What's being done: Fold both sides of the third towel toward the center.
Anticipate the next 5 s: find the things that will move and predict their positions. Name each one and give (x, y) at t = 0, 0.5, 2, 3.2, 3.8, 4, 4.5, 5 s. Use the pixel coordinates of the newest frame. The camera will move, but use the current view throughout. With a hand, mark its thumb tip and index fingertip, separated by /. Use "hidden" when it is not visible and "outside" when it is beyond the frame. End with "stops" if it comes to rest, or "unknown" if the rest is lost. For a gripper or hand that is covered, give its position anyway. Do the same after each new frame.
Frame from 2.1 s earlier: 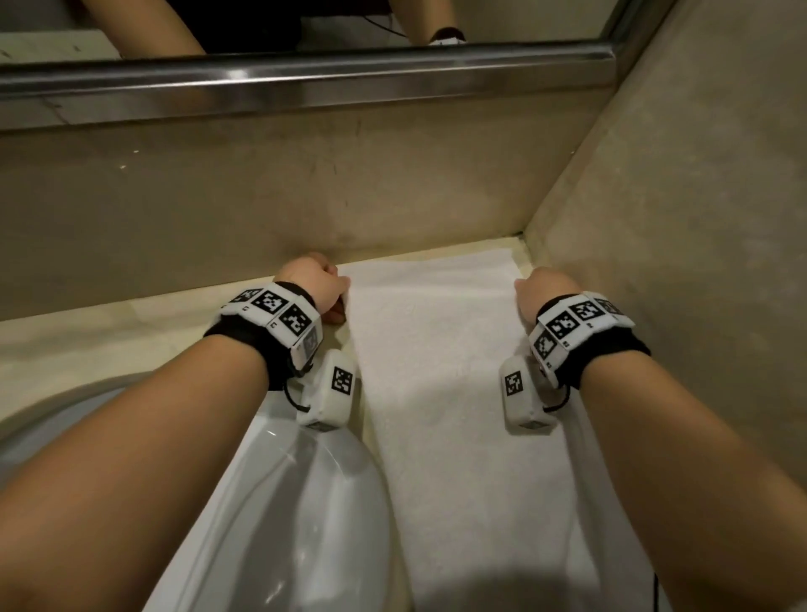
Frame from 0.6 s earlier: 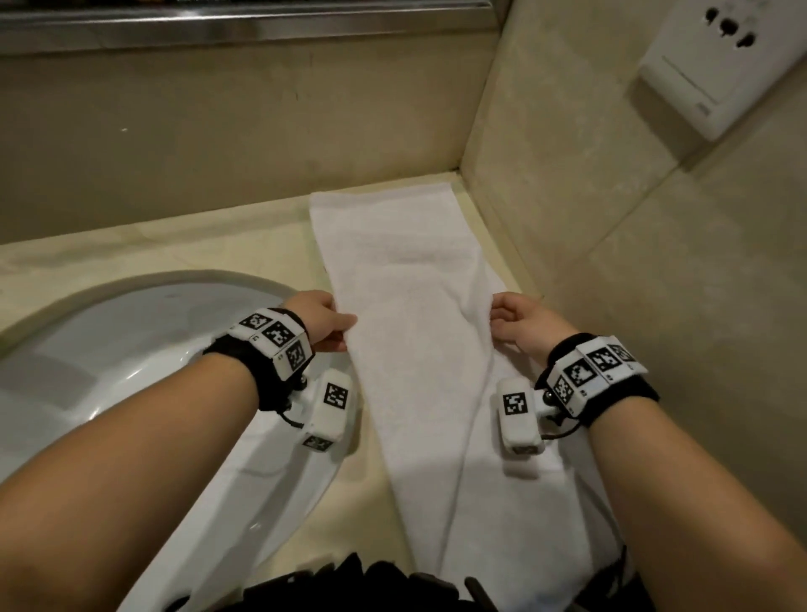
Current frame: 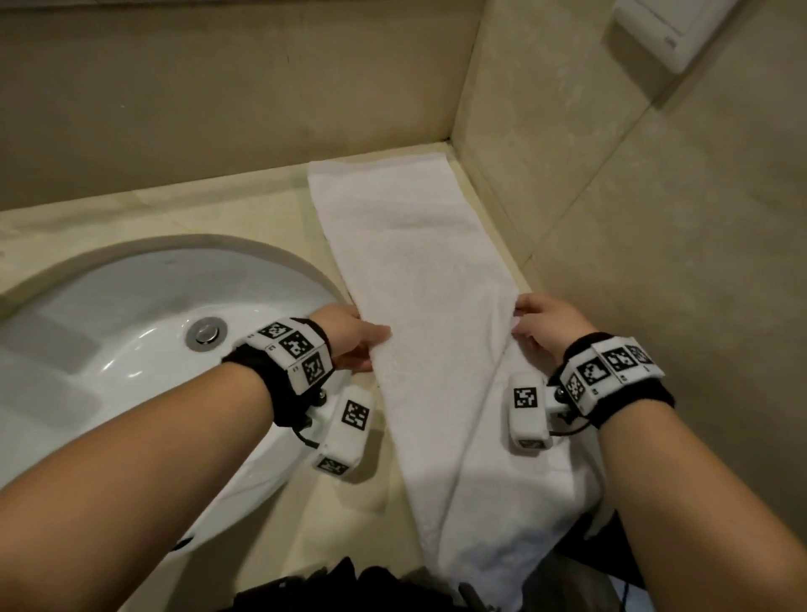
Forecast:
white hand towel: (435, 347) (423, 359) (444, 430) (455, 399) (437, 350) (427, 336) (419, 329) (415, 324)
left hand: (391, 334)/(384, 335) (352, 347)/(346, 349) (391, 499)/(378, 509) (380, 414)/(381, 429) (342, 238)/(338, 251) (330, 215)/(328, 230) (315, 191)/(318, 190) (307, 179)/(303, 180)
right hand: (516, 325)/(498, 309) (508, 357)/(486, 345) (571, 420)/(570, 445) (525, 375)/(558, 397) (513, 293)/(514, 300) (480, 264)/(494, 278) (447, 202)/(462, 223) (447, 193)/(464, 200)

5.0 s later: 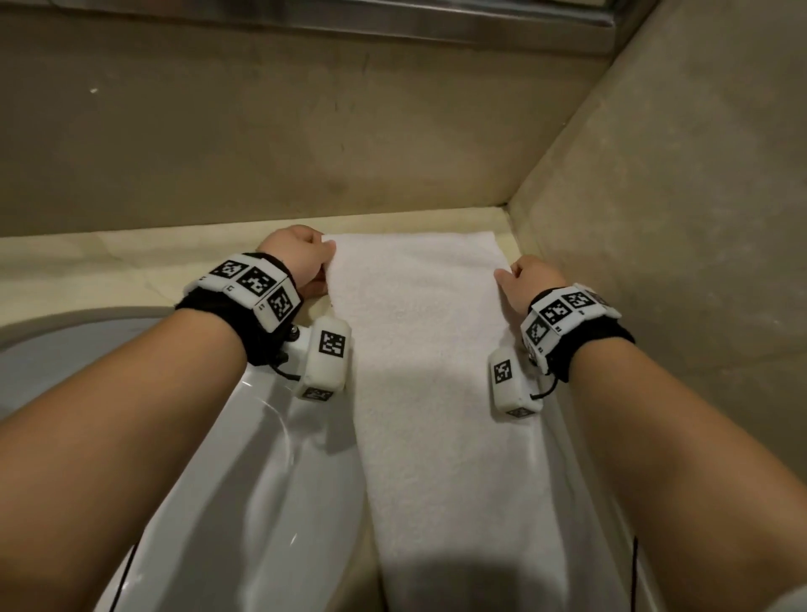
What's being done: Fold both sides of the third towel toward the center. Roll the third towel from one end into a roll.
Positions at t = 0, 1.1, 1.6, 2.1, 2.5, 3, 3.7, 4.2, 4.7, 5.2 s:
white hand towel: (441, 442) (464, 488) (457, 463) (459, 465) (465, 444) (440, 377) (429, 359) (423, 373) (466, 501) (487, 568)
left hand: (332, 242)/(328, 250) (357, 350)/(341, 316) (332, 301)/(326, 296) (335, 332)/(333, 315) (324, 249)/(334, 250) (355, 254)/(321, 221) (328, 218)/(325, 176) (309, 208)/(299, 197) (389, 454)/(395, 446) outside
right hand: (496, 272)/(512, 278) (513, 326)/(513, 309) (503, 284)/(505, 278) (495, 317)/(498, 316) (517, 248)/(510, 232) (477, 241)/(489, 219) (473, 217)/(468, 201) (476, 200)/(481, 201) (529, 373)/(519, 373) outside

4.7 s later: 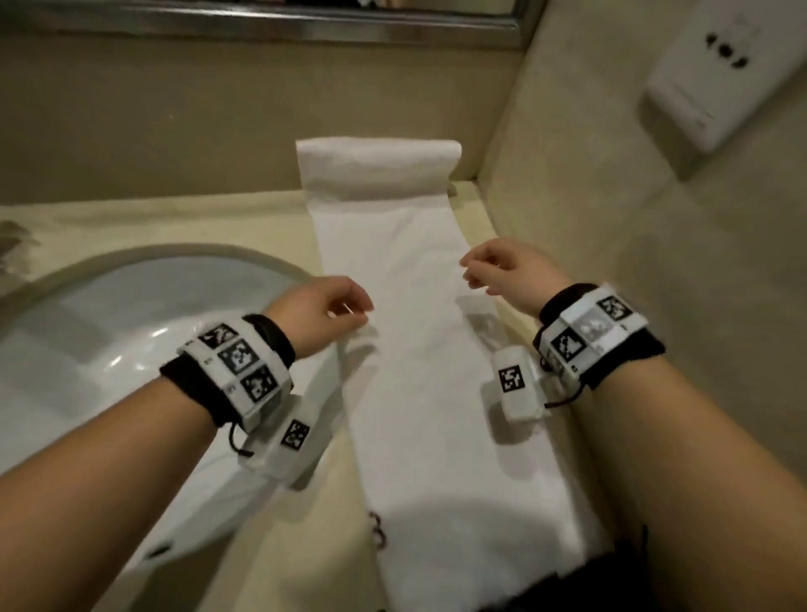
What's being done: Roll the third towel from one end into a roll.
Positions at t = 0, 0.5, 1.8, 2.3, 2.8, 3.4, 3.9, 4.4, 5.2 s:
white hand towel: (422, 353) (437, 396) (417, 387) (408, 353) (406, 347) (402, 344) (403, 353) (404, 359) (401, 375)
left hand: (365, 316)/(370, 311) outside/(412, 602) (383, 595)/(377, 541) (327, 504)/(338, 485) (376, 532)/(393, 488) (346, 463)/(340, 444) (353, 486)/(359, 448) (380, 492)/(373, 441) (397, 503)/(390, 436)
right hand: (467, 259)/(461, 263) (481, 611)/(479, 564) (503, 574)/(501, 525) (496, 474)/(499, 448) (477, 472)/(465, 462) (462, 448)/(461, 428) (460, 461)/(451, 447) (445, 465)/(434, 445) (440, 506)/(437, 440)

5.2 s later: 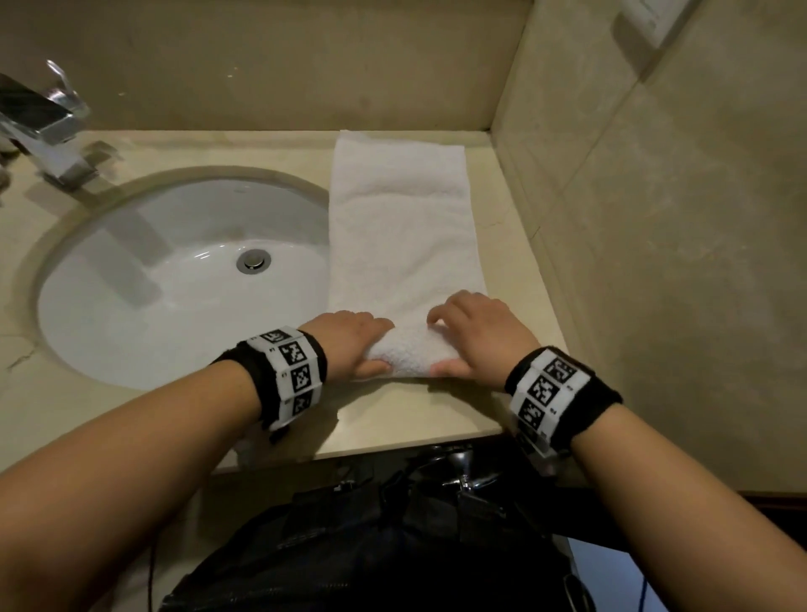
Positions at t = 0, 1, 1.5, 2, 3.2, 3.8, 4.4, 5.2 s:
white hand towel: (405, 268) (405, 286) (410, 290) (412, 284) (412, 288) (403, 308) (399, 297) (366, 337)
left hand: (394, 363)/(393, 321) (405, 367)/(395, 330) (403, 358)/(398, 332) (400, 335)/(391, 299) (405, 324)/(401, 268) (386, 338)/(393, 272) (363, 340)/(374, 260) (339, 371)/(340, 303)
right hand: (429, 369)/(432, 323) (429, 390)/(435, 334) (434, 370)/(438, 326) (437, 353)/(446, 299) (451, 321)/(462, 282) (431, 321)/(435, 297) (448, 302)/(452, 272) (422, 358)/(411, 310)

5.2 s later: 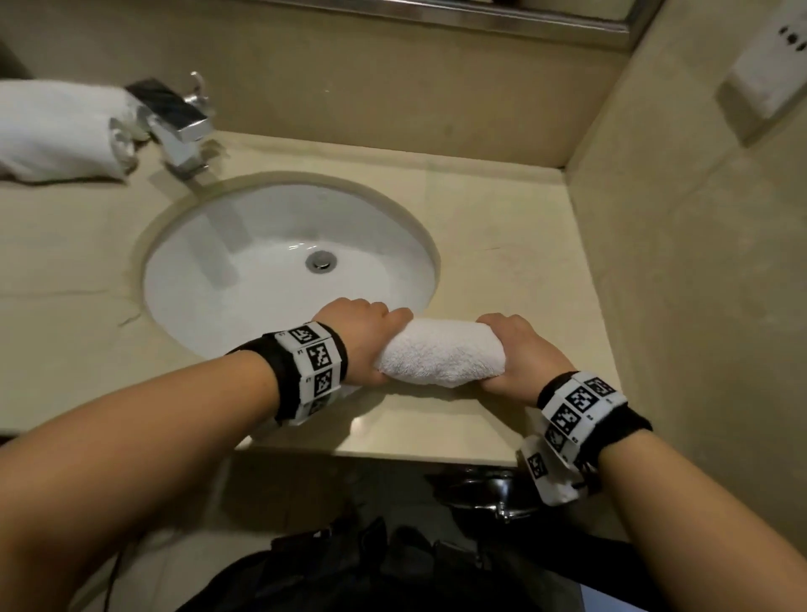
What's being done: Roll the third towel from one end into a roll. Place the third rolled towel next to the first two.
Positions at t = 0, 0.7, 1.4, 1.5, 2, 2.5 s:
white hand towel: (426, 351) (63, 224) (6, 182) (21, 188) (16, 187) (11, 186)
left hand: (398, 379)/(406, 316) (3, 244)/(30, 197) outside/(15, 153) outside/(13, 154) outside/(5, 156) outside
right hand: (477, 380)/(470, 332) (118, 246)/(117, 200) (24, 154)/(83, 143) (76, 139)/(119, 128) (94, 114)/(143, 122) (53, 128)/(96, 101)

